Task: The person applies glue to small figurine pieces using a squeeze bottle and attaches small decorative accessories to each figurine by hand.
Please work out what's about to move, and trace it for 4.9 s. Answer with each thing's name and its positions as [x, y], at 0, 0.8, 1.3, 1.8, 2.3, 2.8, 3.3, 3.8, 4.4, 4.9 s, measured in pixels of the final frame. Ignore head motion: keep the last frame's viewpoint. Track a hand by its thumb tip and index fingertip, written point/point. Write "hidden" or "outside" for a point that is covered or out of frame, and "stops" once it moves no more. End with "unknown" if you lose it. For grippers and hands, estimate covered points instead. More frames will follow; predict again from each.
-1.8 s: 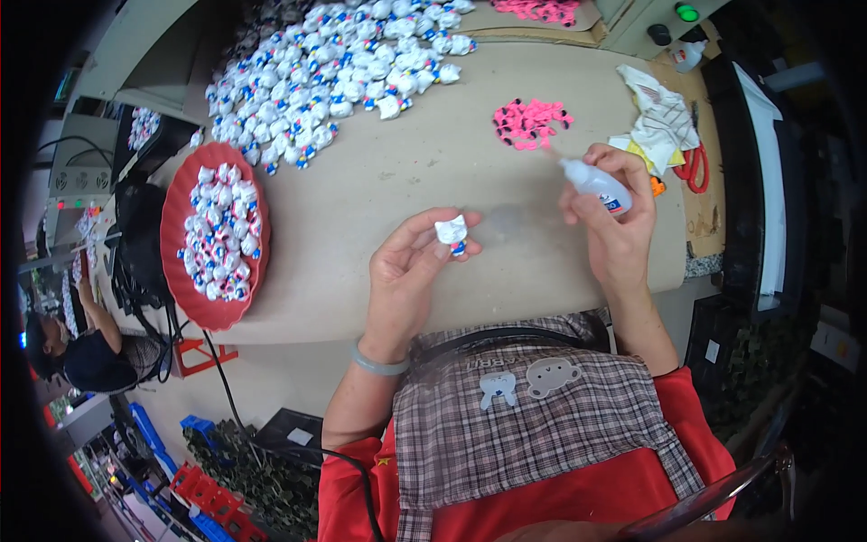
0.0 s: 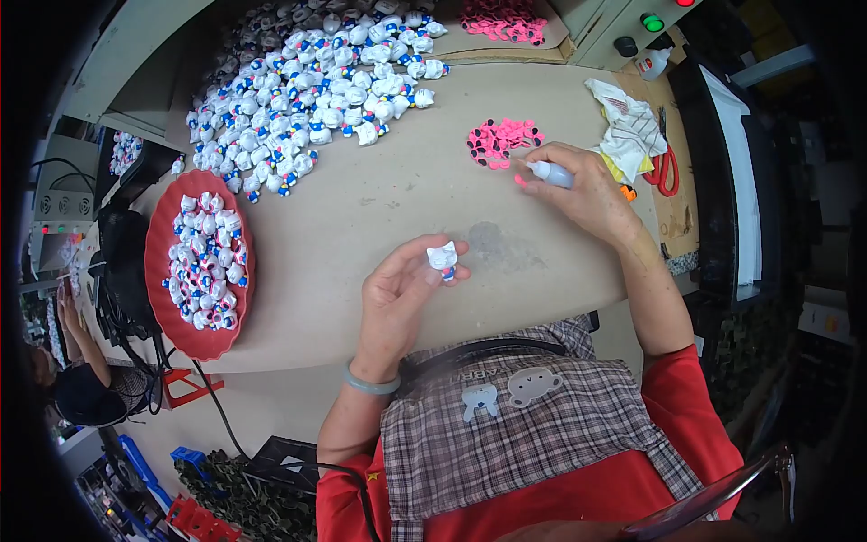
translucent glue squeeze bottle: [551, 173] [544, 251] [542, 269] [546, 246] [535, 244] [525, 245] [535, 244] [525, 255] [521, 256] [516, 265]
tiny pink toy sunglasses: [520, 180] [497, 255] [487, 260] [497, 257] [487, 261] [482, 263] [491, 257] [478, 273] [476, 272] [470, 274]
right hand: [532, 187]/[534, 169] [507, 264]/[506, 254] [506, 265]/[506, 263] [509, 258]/[511, 251] [500, 261]/[503, 247] [496, 265]/[494, 261] [503, 258]/[502, 256] [491, 271]/[494, 266] [488, 266]/[494, 260] [481, 272]/[496, 262]

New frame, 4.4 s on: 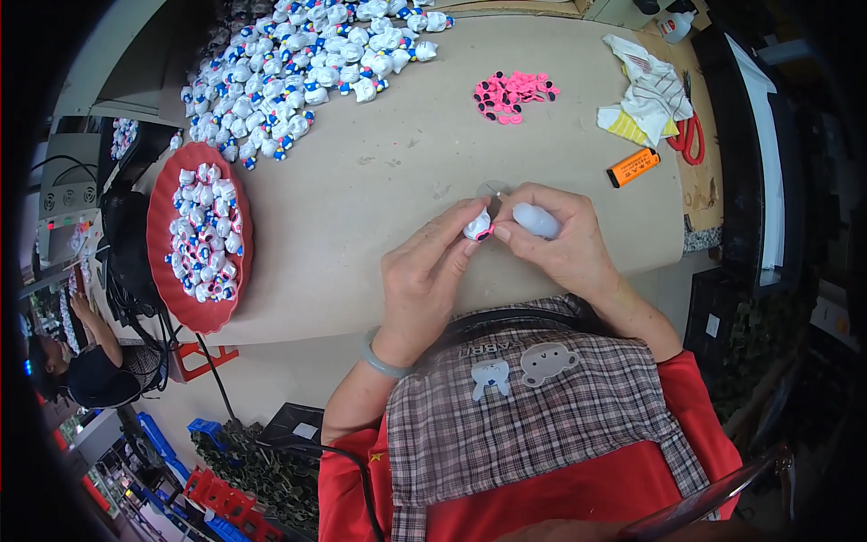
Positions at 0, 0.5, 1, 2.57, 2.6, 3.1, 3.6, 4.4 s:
translucent glue squeeze bottle: [534, 218] [528, 228] hidden [545, 204] [543, 204] [543, 206] [547, 196] [566, 193]
white and blue cat figurine: [477, 226] [471, 229] [467, 232] [207, 239] [207, 232] hidden hidden hidden
white and blue cat figurine: [299, 123] [299, 123] [299, 123] [299, 123] [299, 123] [315, 124] [419, 201] [448, 216]
left hand: [474, 241]/[476, 203] [479, 241]/[474, 208] [472, 241]/[476, 217] [219, 232]/[204, 210] [218, 230]/[204, 207] [314, 139]/[311, 114] [425, 214]/[418, 181] [454, 234]/[449, 190]

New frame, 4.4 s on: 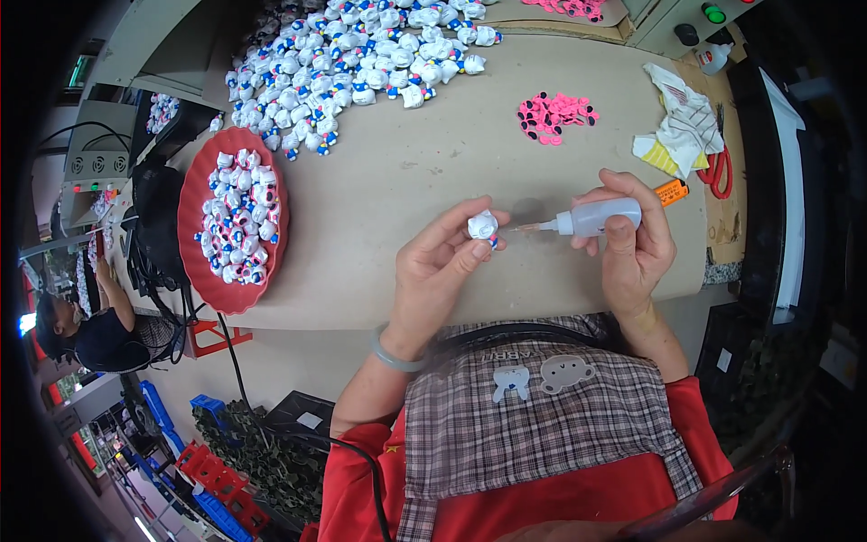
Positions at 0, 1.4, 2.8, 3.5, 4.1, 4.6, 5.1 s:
translucent glue squeeze bottle: [597, 218] [580, 226] [580, 223] [583, 223] [596, 209] [605, 198] [622, 164]
right hand: [616, 212]/[603, 173] [591, 233]/[590, 182] [592, 227]/[589, 178] [591, 226]/[591, 182] unknown

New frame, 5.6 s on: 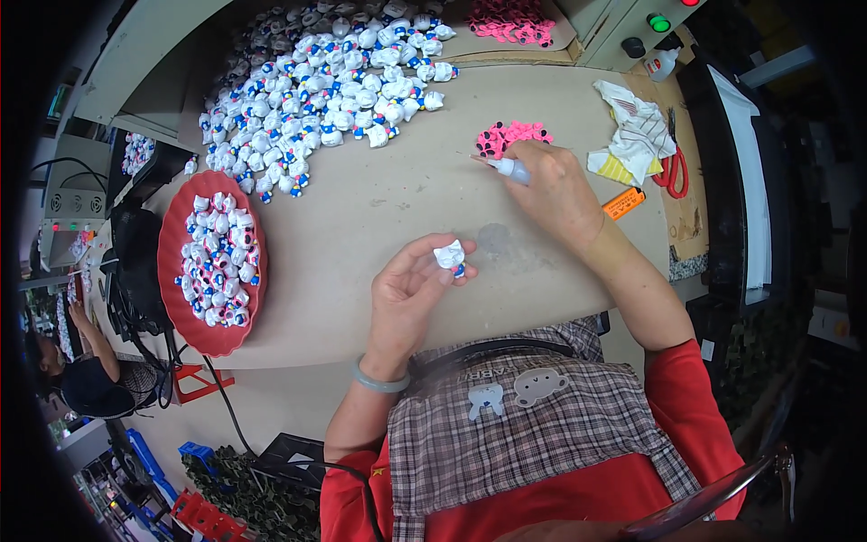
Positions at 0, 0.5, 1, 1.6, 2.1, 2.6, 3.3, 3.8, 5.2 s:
translucent glue squeeze bottle: [512, 169] [544, 227] [522, 251] [518, 262] [518, 256] [536, 237] [533, 236] hidden [531, 240]
white and blue cat figurine: [450, 257] [459, 253] [467, 258] [467, 260] [462, 263] [446, 260] [432, 260] [432, 264] hidden
tiny pink toy sunglasses: hidden [495, 249] [473, 265] [470, 268] [465, 273] [445, 266] hidden hidden hidden
left hand: [451, 270]/[452, 235] [458, 268]/[458, 232] [465, 275]/[466, 238] [472, 273]/[471, 244] [466, 274]/[465, 246] [435, 268]/[450, 236] [422, 260]/[444, 245] [419, 264]/[440, 245] [380, 149]/[378, 133]
right hand: [509, 171]/[517, 157] [511, 243]/[505, 240] [488, 264]/[490, 260] [479, 267]/[499, 253] [476, 267]/[499, 250] [494, 246]/[506, 238] [492, 242]/[502, 238] unknown

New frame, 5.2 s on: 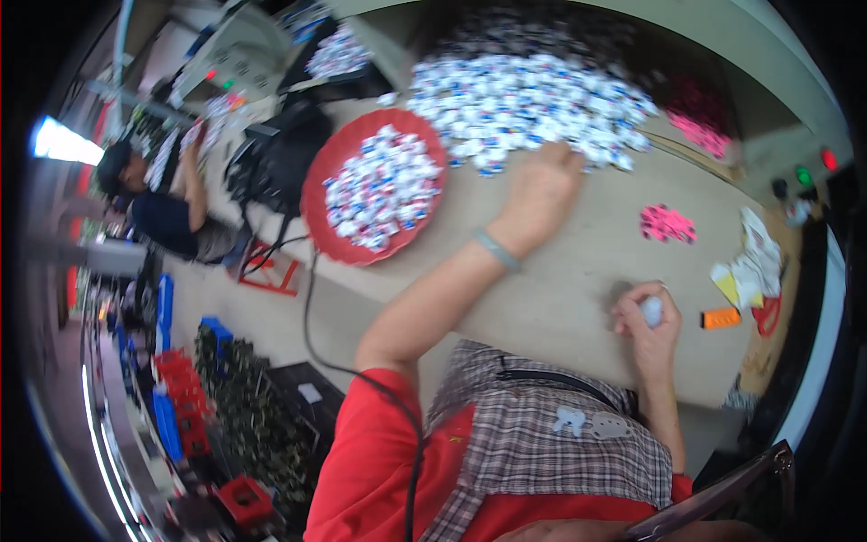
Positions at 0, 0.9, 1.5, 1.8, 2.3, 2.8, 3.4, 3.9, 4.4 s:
translucent glue squeeze bottle: [652, 310] [654, 299] [658, 297] [666, 300] [661, 309] [659, 308] [654, 306] [657, 307] hidden
white and blue cat figurine: [583, 163] [587, 236] [578, 279] [586, 281] stops
left hand: [574, 178]/[578, 164] [587, 248]/[592, 232] [575, 287]/[586, 261] [580, 289]/[589, 264] [581, 297]/[590, 270] [581, 295]/[589, 266] stops
right hand: [624, 301]/[630, 300] [651, 292]/[653, 268] [656, 296]/[664, 278] [668, 297]/[680, 275] [663, 309]/[672, 287] [663, 310]/[672, 286] [652, 306]/[664, 285] [652, 308]/[668, 285] unknown

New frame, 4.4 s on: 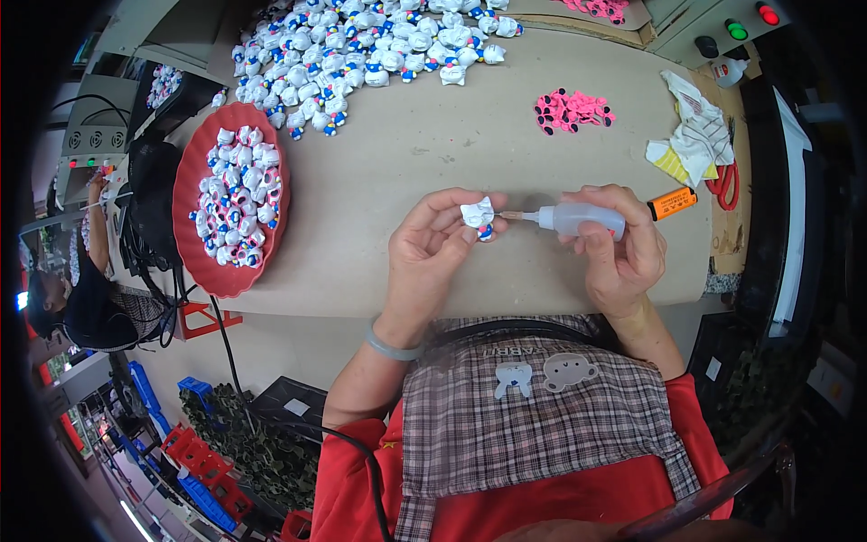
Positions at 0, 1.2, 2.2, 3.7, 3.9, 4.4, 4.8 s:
translucent glue squeeze bottle: hidden [575, 219] [631, 160] [563, 134] [573, 143] [576, 223] [552, 252]
tiny pink toy sunglasses: hidden hidden hidden hidden [551, 150] [517, 216] [514, 227]
left hand: [473, 229]/[478, 195] [471, 228]/[476, 197] [472, 228]/[476, 199] [471, 231]/[477, 193] [472, 229]/[476, 188] [480, 236]/[498, 201] [474, 237]/[485, 201]

